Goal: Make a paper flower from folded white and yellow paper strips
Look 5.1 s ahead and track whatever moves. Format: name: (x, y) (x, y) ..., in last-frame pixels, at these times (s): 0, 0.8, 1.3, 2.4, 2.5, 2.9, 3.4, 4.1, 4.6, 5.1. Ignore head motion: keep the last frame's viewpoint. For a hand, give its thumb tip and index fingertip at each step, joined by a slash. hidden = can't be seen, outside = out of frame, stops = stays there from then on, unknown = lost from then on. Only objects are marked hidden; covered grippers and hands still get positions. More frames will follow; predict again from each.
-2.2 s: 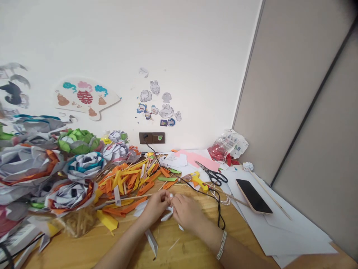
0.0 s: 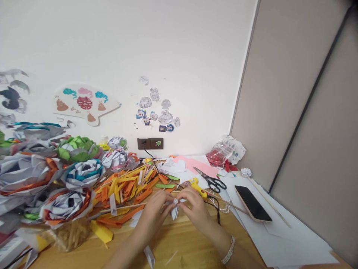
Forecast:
white folded paper flower: (175, 210) (177, 213) (177, 229) (174, 226) (174, 226) (176, 227) (174, 229) (170, 226) (168, 222) (169, 221)
left hand: (175, 204)/(174, 206) (176, 205)/(173, 207) (179, 218)/(172, 217) (171, 213)/(171, 215) (170, 211)/(171, 214) (171, 216)/(171, 220) (169, 219)/(170, 221) (174, 207)/(168, 210) (173, 204)/(164, 208) (170, 205)/(164, 207)
right hand: (180, 202)/(177, 202) (179, 205)/(179, 206) (177, 218)/(179, 216) (177, 212)/(177, 215) (177, 211)/(176, 215) (176, 216)/(176, 214) (176, 218)/(176, 219) (171, 217)/(171, 226) (170, 217)/(166, 218) (166, 234)/(164, 216)

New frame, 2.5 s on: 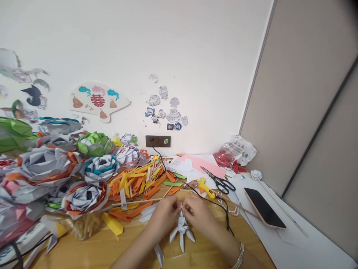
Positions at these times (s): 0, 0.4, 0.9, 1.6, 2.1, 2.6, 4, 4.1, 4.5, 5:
white folded paper flower: (182, 223) (184, 225) (182, 227) (179, 223) (177, 220) (177, 219) (178, 219) (178, 219) (179, 217) (180, 215)
left hand: (179, 209)/(179, 212) (179, 213)/(179, 217) (178, 217)/(178, 219) (183, 205)/(176, 207) (182, 202)/(173, 205) (179, 202)/(172, 205) (177, 206)/(173, 207) (177, 206)/(173, 206) (178, 203)/(173, 205) (181, 200)/(173, 204)
right hand: (185, 209)/(184, 213) (184, 214)/(185, 212) (184, 216)/(184, 217) (179, 215)/(180, 224) (179, 215)/(175, 216) (174, 231)/(173, 213) (175, 222)/(174, 214) (176, 220)/(175, 215) (178, 220)/(175, 212) (180, 217)/(176, 211)

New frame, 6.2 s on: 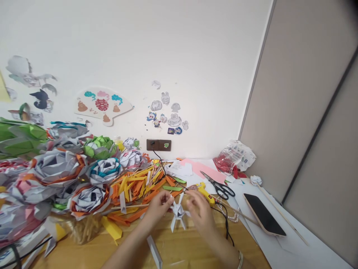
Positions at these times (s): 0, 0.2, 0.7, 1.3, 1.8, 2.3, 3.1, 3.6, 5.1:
white folded paper flower: (178, 211) (178, 209) (178, 205) (183, 213) (180, 213) (181, 214) (179, 222) (179, 229) (175, 229)
left hand: (177, 197)/(170, 201) (176, 196)/(171, 199) (173, 198)/(172, 198) (182, 205)/(184, 202) (180, 201)/(177, 201) (182, 204)/(180, 204) (184, 205)/(176, 211) (180, 222)/(175, 218) (176, 223)/(173, 222)
right hand: (188, 203)/(184, 193) (191, 197)/(187, 197) (188, 199)/(186, 196) (184, 204)/(181, 200) (187, 204)/(181, 200) (184, 206)/(183, 203) (182, 211)/(185, 210) (178, 219)/(183, 216) (178, 221)/(177, 223)

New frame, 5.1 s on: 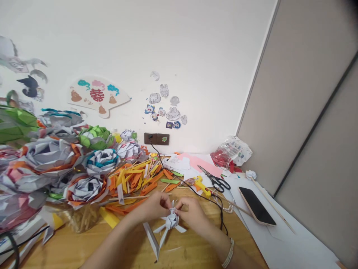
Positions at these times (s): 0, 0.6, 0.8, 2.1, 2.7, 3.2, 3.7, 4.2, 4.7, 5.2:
white folded paper flower: (172, 220) (169, 220) (168, 221) (172, 213) (178, 196) (177, 199) (175, 191) (178, 204) (180, 202) (182, 197)
left hand: (173, 214)/(170, 212) (175, 204)/(169, 207) (176, 205)/(169, 208) (177, 196)/(169, 202) (174, 192)/(170, 193) (174, 195)/(169, 193) (173, 193)/(169, 189) (173, 187)/(173, 187) (183, 198)/(182, 195) (180, 196)/(180, 193)
right hand: (175, 212)/(174, 214) (173, 211)/(168, 218) (174, 216)/(166, 216) (171, 215)/(168, 207) (186, 190)/(185, 192) (188, 188)/(189, 191) (187, 190)/(186, 187) (184, 192)/(181, 190) (183, 196)/(182, 191) (185, 195)/(185, 191)

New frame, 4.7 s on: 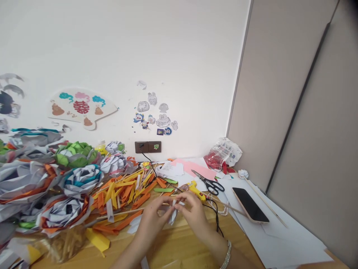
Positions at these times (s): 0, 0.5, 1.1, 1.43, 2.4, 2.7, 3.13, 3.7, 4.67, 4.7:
white folded paper flower: (173, 212) (174, 207) (175, 210) (174, 210) (170, 222) (171, 227) (171, 229) (171, 231) (166, 226) (166, 226)
left hand: (175, 207)/(175, 205) (172, 206)/(172, 202) (172, 203)/(166, 203) (172, 203)/(169, 203) (171, 210)/(167, 211) (174, 215)/(168, 213) (172, 218)/(166, 215) (167, 222)/(168, 220) (170, 210)/(164, 216) (170, 210)/(164, 215)
right hand: (176, 205)/(175, 201) (178, 204)/(177, 200) (181, 200)/(179, 198) (180, 200)/(179, 199) (172, 213)/(172, 209) (172, 217)/(173, 213) (172, 216)/(174, 215) (174, 219)/(174, 217) (170, 217)/(166, 221) (171, 217)/(165, 222)

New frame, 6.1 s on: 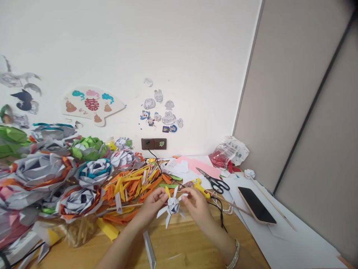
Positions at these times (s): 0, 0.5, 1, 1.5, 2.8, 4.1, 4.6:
white folded paper flower: (173, 205) (177, 209) (178, 212) (180, 213) (178, 224) (174, 219) (173, 216)
left hand: (170, 194)/(167, 200) (175, 198)/(175, 193) (179, 203)/(179, 203) (181, 204)/(178, 208) (180, 213)/(172, 215) (178, 205)/(172, 215) (174, 203)/(170, 211)
right hand: (184, 196)/(181, 194) (182, 202)/(180, 193) (181, 203)/(181, 201) (179, 204)/(182, 203) (178, 216)/(180, 210) (178, 213)/(171, 216) (175, 212)/(174, 220)

